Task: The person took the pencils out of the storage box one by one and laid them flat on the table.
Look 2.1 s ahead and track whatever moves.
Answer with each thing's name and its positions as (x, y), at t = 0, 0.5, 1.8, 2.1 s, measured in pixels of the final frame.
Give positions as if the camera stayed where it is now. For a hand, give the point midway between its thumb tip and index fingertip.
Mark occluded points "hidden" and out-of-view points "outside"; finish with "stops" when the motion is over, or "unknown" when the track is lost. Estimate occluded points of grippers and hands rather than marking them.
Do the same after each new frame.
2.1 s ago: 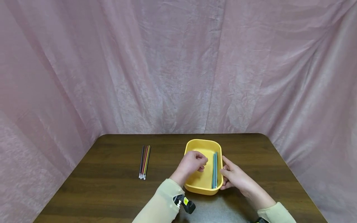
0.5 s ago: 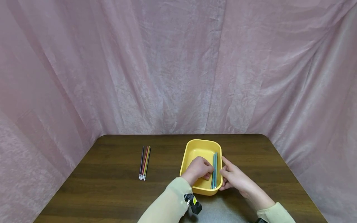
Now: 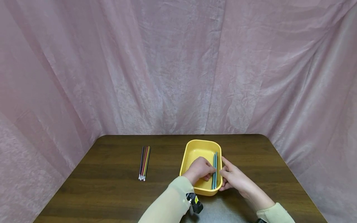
teal pencil: (214, 171) (215, 171) (202, 164) (197, 161)
left hand: (212, 172) (212, 173) (201, 162) (196, 160)

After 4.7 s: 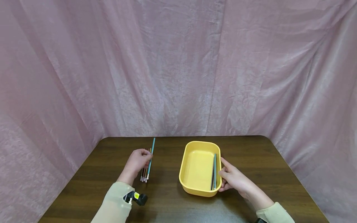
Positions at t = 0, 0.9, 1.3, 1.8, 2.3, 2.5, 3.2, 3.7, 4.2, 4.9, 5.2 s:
teal pencil: (151, 159) (138, 162) (136, 164) (136, 165) (136, 164) (137, 164) (142, 165) (142, 165) (142, 165) hidden hidden
left hand: (150, 156) (137, 159) (135, 162) (135, 163) (135, 163) (136, 162) (137, 163) (137, 161) (142, 155) (153, 150) (159, 148)

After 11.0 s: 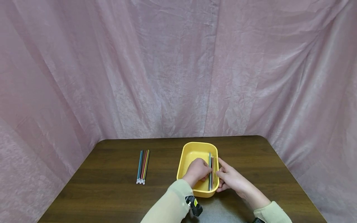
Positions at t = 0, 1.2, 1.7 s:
teal pencil: (210, 171) (203, 164) (196, 160)
left hand: (207, 171) (201, 163) (195, 159)

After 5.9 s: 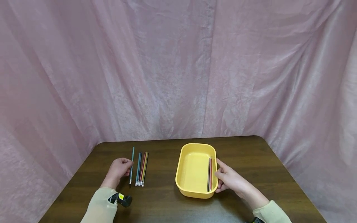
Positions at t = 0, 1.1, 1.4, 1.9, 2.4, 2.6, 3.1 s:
left hand: (132, 163) (133, 165) (134, 165) (133, 165) (139, 155) (146, 154) (161, 152)

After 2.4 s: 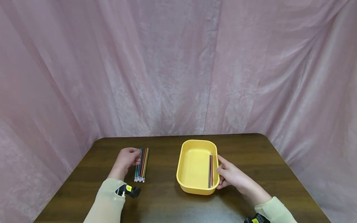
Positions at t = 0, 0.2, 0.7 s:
left hand: (139, 152) (147, 150) (162, 149)

